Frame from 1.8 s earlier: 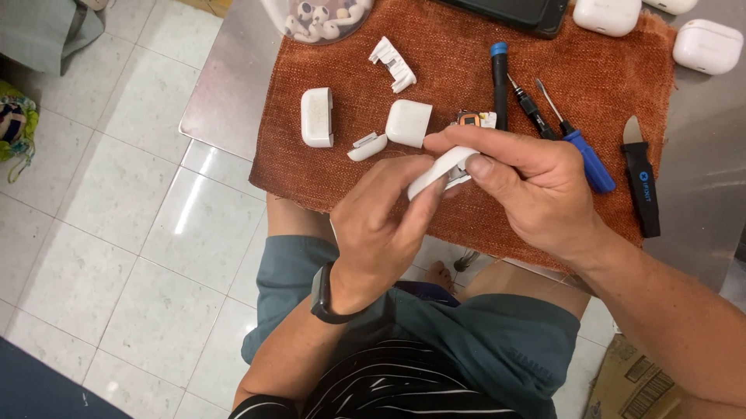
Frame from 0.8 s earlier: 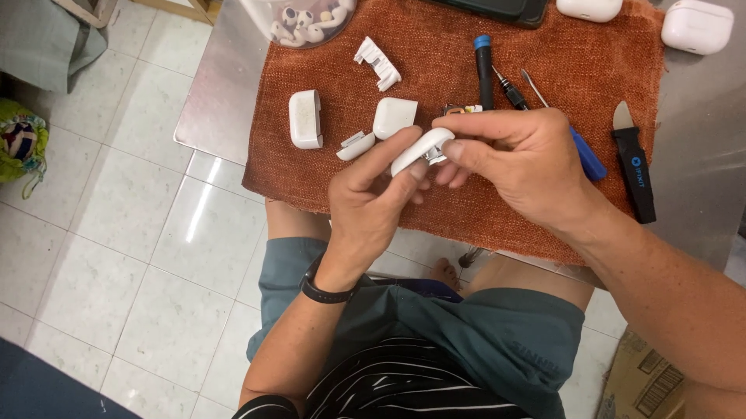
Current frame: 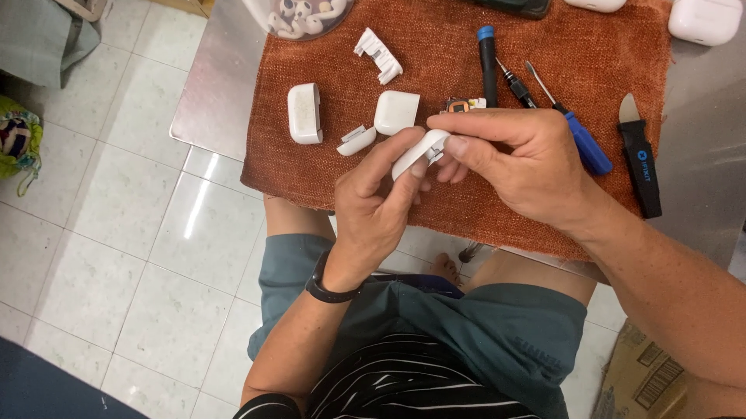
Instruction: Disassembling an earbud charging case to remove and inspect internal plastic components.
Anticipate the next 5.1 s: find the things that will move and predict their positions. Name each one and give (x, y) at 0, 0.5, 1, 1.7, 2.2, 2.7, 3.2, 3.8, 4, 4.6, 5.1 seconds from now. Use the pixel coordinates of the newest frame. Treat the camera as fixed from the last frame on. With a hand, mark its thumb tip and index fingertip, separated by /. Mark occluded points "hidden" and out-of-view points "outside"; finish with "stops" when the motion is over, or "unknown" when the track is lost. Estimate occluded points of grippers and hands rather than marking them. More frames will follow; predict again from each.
white case lid with metal hinge: (421, 152) (428, 149) (426, 151) (369, 119) (349, 117) (354, 113) (380, 115) (399, 110) (393, 111) (312, 177) (271, 182)
small square white case shell: (396, 112) (396, 112) (396, 112) (396, 112) (393, 112) (393, 97) (424, 119) (434, 117) (427, 128) (391, 115) (395, 119)
left hand: (421, 163)/(419, 134) (417, 169)/(424, 127) (425, 161)/(414, 121) (367, 127)/(343, 93) (350, 127)/(322, 91) (354, 126)/(327, 88) (387, 129)/(355, 83) (404, 122)/(378, 83) (397, 123)/(372, 83) (313, 184)/(299, 155) (271, 187)/(258, 157)
right hand: (447, 142)/(431, 121) (446, 137)/(436, 116) (446, 135)/(440, 116) (491, 104)/(497, 84) (429, 106)/(387, 105) (392, 88)/(414, 92) (420, 133)/(414, 124) (429, 125)/(447, 119) (426, 135)/(454, 145) (400, 135)/(418, 127) (320, 116)/(290, 98)

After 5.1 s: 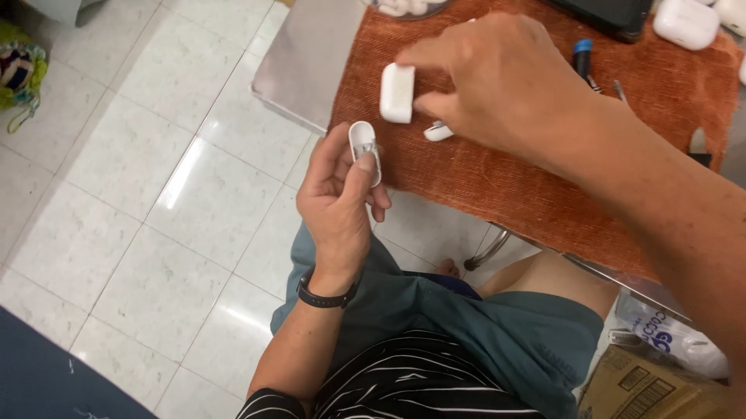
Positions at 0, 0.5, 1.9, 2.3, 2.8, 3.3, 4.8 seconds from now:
white case lid with metal hinge: (365, 152) (341, 158) (388, 109) (475, 94) (542, 99) (596, 83) (608, 88)
wide white case shell with battery: (397, 93) (398, 89) (442, 86) (506, 106) (559, 120) (612, 109) (595, 116)
left hand: (367, 157)/(354, 125) (346, 161)/(330, 131) (392, 112)/(382, 73) (478, 102)/(464, 55) (544, 110)/(529, 60) (585, 103)/(594, 52) (595, 103)/(605, 63)
right hand: (430, 95)/(403, 72) (413, 93)/(398, 40) (436, 85)/(420, 44) (535, 121)/(519, 58) (592, 136)/(594, 81) (603, 148)/(633, 74) (624, 119)/(570, 136)

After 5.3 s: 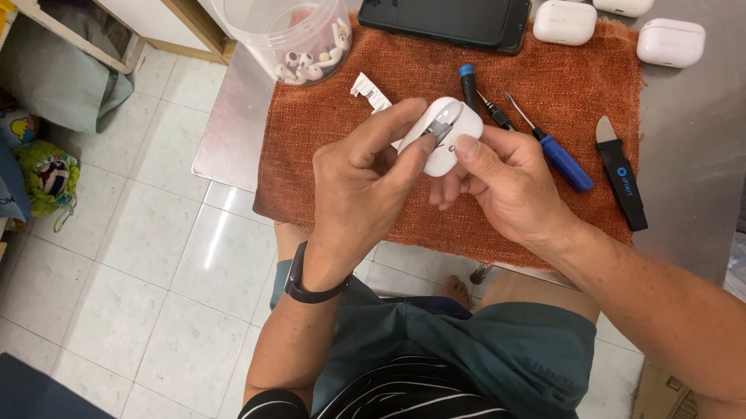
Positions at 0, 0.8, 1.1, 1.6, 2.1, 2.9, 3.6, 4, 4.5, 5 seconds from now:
white case lid with metal hinge: (434, 126) (430, 130) (430, 130) (428, 132) (430, 132) (430, 132) (427, 128) (401, 122) (371, 159) (410, 163)
wide white case shell with battery: (455, 141) (452, 145) (452, 145) (451, 146) (454, 143) (454, 144) (454, 139) (489, 117) (553, 64) (536, 94)
left hand: (428, 140)/(425, 108) (422, 144)/(422, 111) (421, 142)/(423, 110) (415, 143)/(423, 110) (414, 149)/(424, 108) (417, 141)/(424, 111) (417, 142)/(420, 108) (391, 136)/(395, 106) (362, 171)/(359, 139) (388, 177)/(394, 143)
right hand: (461, 144)/(436, 158) (454, 148)/(436, 164) (454, 148)/(436, 164) (454, 147)/(437, 162) (456, 145)/(441, 165) (455, 149)/(441, 159) (461, 138)/(445, 162) (485, 135)/(470, 143) (549, 82)/(554, 61) (458, 157)/(455, 159)

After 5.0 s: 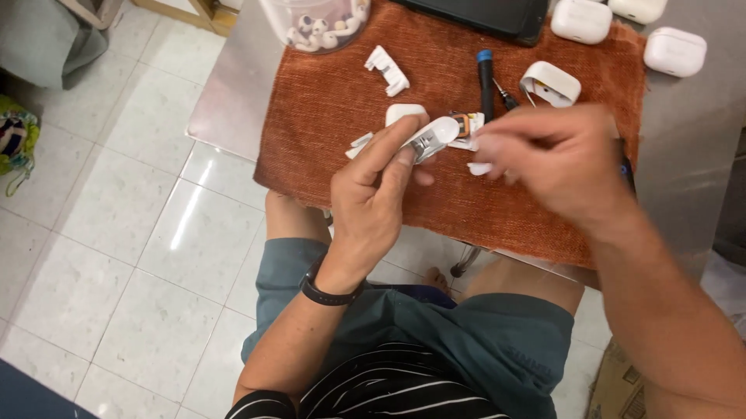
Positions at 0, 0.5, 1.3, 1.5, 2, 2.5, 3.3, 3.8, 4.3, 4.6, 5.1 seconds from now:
white case lid with metal hinge: (430, 140) (462, 137) (452, 138) (447, 140) (437, 149) (432, 148) (436, 160) (441, 160) (441, 164) (440, 170) (439, 173)
left hand: (407, 153)/(416, 117) (443, 157)/(449, 129) (432, 160)/(430, 127) (432, 162)/(428, 124) (425, 159)/(429, 126) (422, 155)/(427, 126) (412, 145)/(433, 157) (428, 179)/(435, 152) (433, 182)/(435, 148) (432, 187)/(433, 146) (430, 189)/(435, 164)
right hand: (478, 139)/(473, 140) (470, 144)/(461, 147) (460, 143)/(455, 143) (459, 147)/(455, 143) (448, 156)/(448, 151) (441, 158)/(441, 158) (437, 170)/(438, 144) (443, 169)/(447, 150) (446, 170)/(454, 159) (444, 179)/(452, 173) (439, 183)/(446, 178)

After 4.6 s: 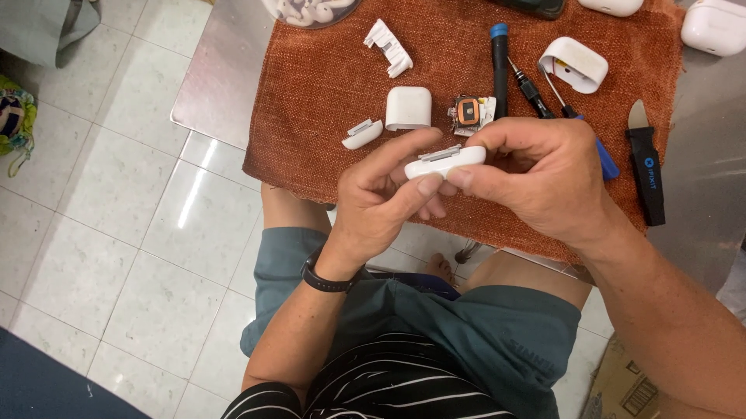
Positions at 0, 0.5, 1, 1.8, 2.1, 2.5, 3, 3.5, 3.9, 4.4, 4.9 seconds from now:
white case lid with metal hinge: (444, 162) (443, 165) (442, 167) (440, 160) (433, 162) (429, 168) (427, 162) (441, 155) (449, 151) (444, 149) (442, 147)
left hand: (435, 180)/(437, 134) (433, 183)/(440, 155) (433, 186)/(437, 153) (440, 194)/(443, 171) (434, 182)/(439, 169) (426, 167)/(436, 151) (422, 163)/(424, 143) (431, 161)/(443, 148) (443, 160)/(460, 162) (439, 148)/(454, 181) (438, 145)/(445, 185)
right hand: (449, 172)/(458, 165) (443, 177)/(451, 172) (444, 177)/(453, 162) (450, 173)/(458, 162) (446, 165)/(447, 166) (444, 166)/(445, 167) (439, 182)/(444, 155) (450, 170)/(464, 103) (459, 150)/(459, 113) (462, 151)/(439, 116) (459, 161)/(446, 106)

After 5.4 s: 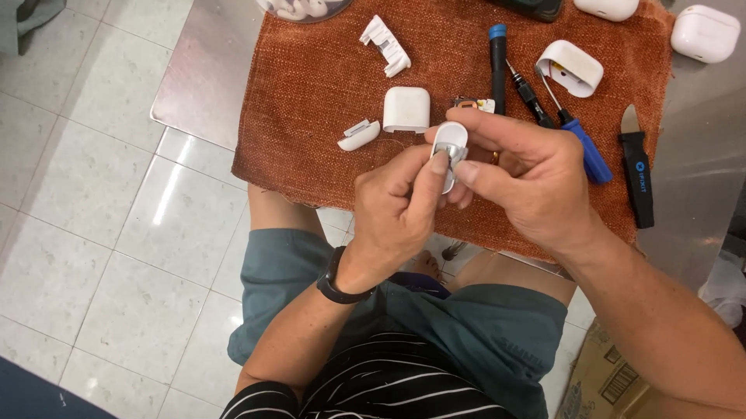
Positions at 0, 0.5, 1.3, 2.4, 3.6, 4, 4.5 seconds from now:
left hand: (442, 157)/(450, 189) (439, 156)/(446, 196) (438, 154)/(445, 195) (432, 169)/(446, 177) (428, 158)/(439, 124) (423, 154)/(439, 131) (424, 161)/(438, 136)
right hand: (457, 168)/(451, 112) (453, 175)/(450, 112) (451, 175)/(449, 114) (453, 170)/(446, 119) (452, 156)/(444, 169) (450, 162)/(440, 172) (449, 162)/(442, 163)

